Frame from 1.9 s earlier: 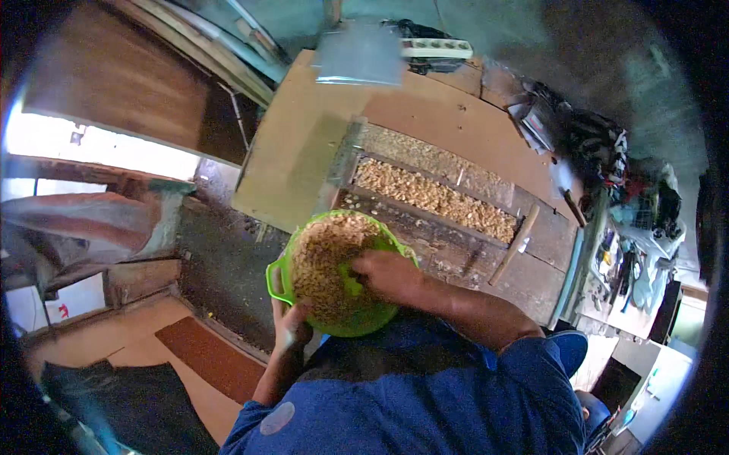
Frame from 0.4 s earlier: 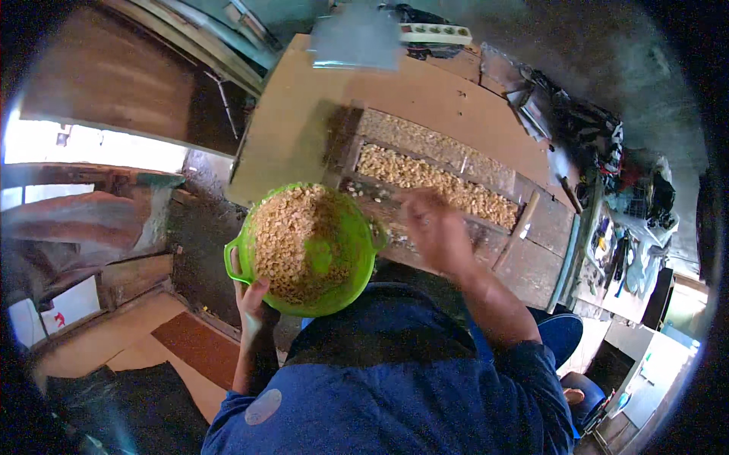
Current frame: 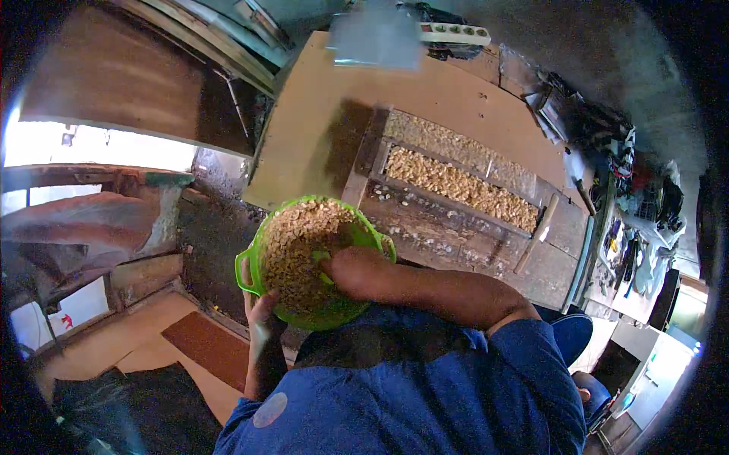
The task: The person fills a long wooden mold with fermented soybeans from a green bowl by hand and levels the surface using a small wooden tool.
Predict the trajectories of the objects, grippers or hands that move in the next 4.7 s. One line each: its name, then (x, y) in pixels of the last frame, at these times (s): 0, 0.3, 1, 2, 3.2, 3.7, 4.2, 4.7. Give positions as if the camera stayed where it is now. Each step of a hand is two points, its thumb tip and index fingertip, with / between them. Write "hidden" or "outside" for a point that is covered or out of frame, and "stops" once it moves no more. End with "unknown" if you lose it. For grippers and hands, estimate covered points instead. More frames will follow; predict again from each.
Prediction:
green plastic colander bowl of soybeans: (314, 262) (299, 247) (278, 193) (285, 173) (295, 176) stops
left hand: (266, 289)/(244, 254) (258, 273)/(241, 245) (242, 223)/(231, 199) (256, 204)/(249, 180) (271, 205)/(266, 190) (260, 225)/(260, 214) (373, 198)/(374, 179) (371, 176)/(371, 166)
right hand: (339, 279)/(326, 268) (334, 258)/(327, 249) (421, 156)/(422, 147) (395, 222)/(386, 200) (389, 216)/(384, 203) (389, 216)/(388, 203) (389, 215)/(394, 209) (391, 226)/(399, 209)

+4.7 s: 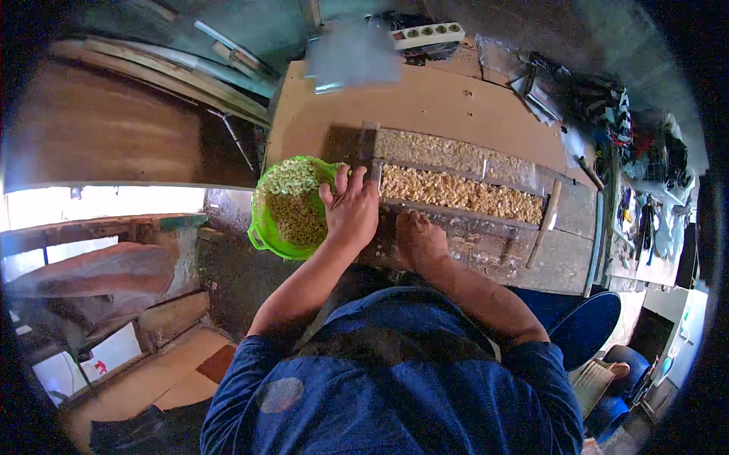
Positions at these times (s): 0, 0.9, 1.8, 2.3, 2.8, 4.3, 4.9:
small wooden leveling stick: (544, 224) (544, 224) (548, 225) (550, 225) (484, 221) (466, 218) (477, 219)
left hand: (372, 196)/(370, 187) (376, 185)/(376, 174) (386, 217)/(379, 180) (396, 215)/(382, 173) (379, 223)/(361, 183) (374, 228)/(358, 190) (386, 234)/(374, 193)
right hand: (400, 241)/(406, 222) (422, 207)/(421, 190) (547, 237)/(547, 234) (546, 240)/(551, 232) (477, 241)/(477, 241) (450, 241)/(453, 241) (457, 243)/(458, 244)

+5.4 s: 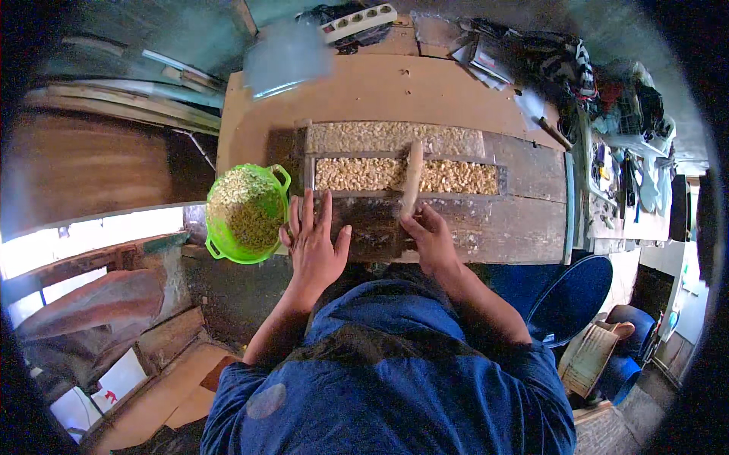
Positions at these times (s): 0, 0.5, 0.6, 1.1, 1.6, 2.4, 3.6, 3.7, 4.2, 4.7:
small wooden leveling stick: (410, 191) (429, 201) (443, 201) (431, 205) (459, 202) (491, 203) (503, 212) (505, 213) (497, 205) (504, 223)
left hand: (346, 229)/(327, 193) (354, 233)/(335, 196) (355, 234)/(336, 197) (363, 235)/(345, 198) (375, 232)/(358, 197) (391, 233)/(375, 196) (397, 235)/(382, 197) (396, 236)/(380, 199) (398, 238)/(383, 202) (398, 241)/(383, 205)
right hand: (401, 216)/(401, 214) (422, 232)/(426, 232) (438, 228)/(438, 227) (431, 234)/(434, 233) (460, 230)/(462, 231) (487, 230)/(487, 231) (502, 235)/(502, 238) (505, 237)/(505, 239) (496, 229)/(495, 230) (504, 250)/(505, 250)

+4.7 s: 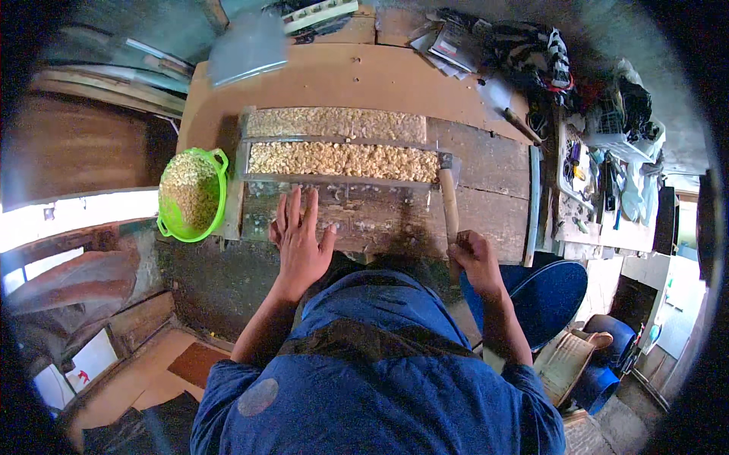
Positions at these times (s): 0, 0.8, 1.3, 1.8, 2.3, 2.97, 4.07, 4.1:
small wooden leveling stick: (450, 216) (447, 214) (481, 207) (474, 207) stops
left hand: (330, 228)/(313, 189) (384, 202)/(375, 161) (307, 229)/(286, 201) (274, 214)/(251, 188) (269, 215)/(247, 187) (281, 193)/(255, 163) (306, 197)/(292, 167) (307, 200)/(294, 169)
right hand: (451, 246)/(452, 246) (444, 246)/(444, 246) (474, 231)/(478, 232) (389, 159)/(374, 140) (390, 154)/(372, 133) (387, 156)/(376, 138) (310, 162)/(298, 137) (300, 165)/(289, 140)

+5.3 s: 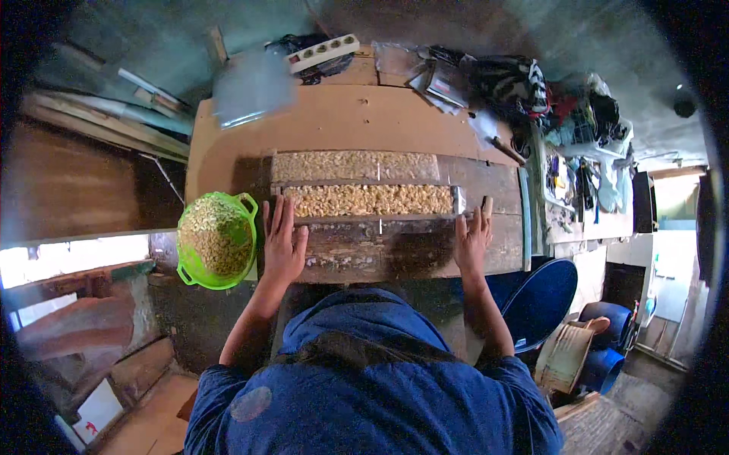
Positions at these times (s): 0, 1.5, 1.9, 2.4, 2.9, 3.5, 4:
right hand: (458, 219)/(476, 206) (421, 222)/(441, 196) (416, 211)/(434, 186) (440, 224)/(459, 203) (417, 235)/(443, 200) (450, 213)/(445, 200) (452, 204)/(461, 182)

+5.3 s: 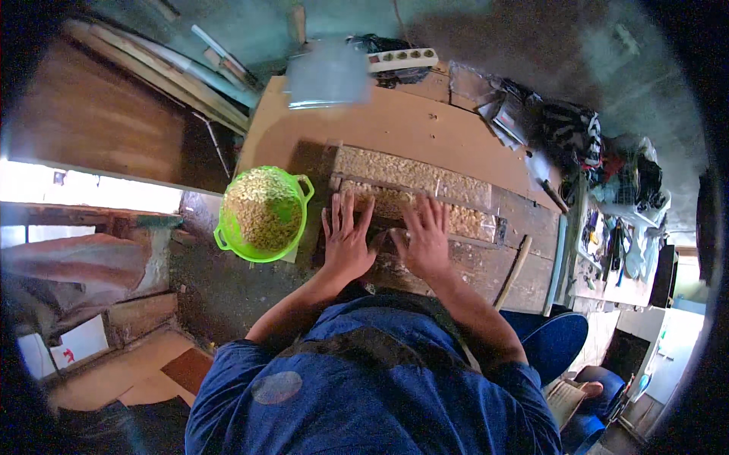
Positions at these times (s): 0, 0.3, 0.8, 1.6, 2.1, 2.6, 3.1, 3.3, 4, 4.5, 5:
clear plastic liner with soybeans: (401, 205) (418, 211) (428, 214) (424, 214) (418, 211) (420, 213) (431, 216) (431, 215) (416, 211) (412, 210) (429, 214)
left hand: (380, 235)/(373, 200) (370, 245)/(356, 210) (372, 238)/(356, 203) (364, 217)/(350, 179) (390, 213)/(392, 178) (416, 215)/(419, 189) (422, 218)/(433, 203) (420, 220)/(433, 205) (380, 212)/(387, 194) (356, 211)/(360, 201) (413, 230)/(424, 207)
right hand: (395, 230)/(407, 200) (343, 215)/(345, 186) (367, 194)/(378, 170) (372, 202)/(365, 190) (473, 246)/(483, 227) (478, 242)/(486, 215) (488, 231)/(502, 208) (487, 225)/(495, 202) (453, 232)/(454, 213) (468, 238)/(460, 221) (446, 226)/(449, 203)

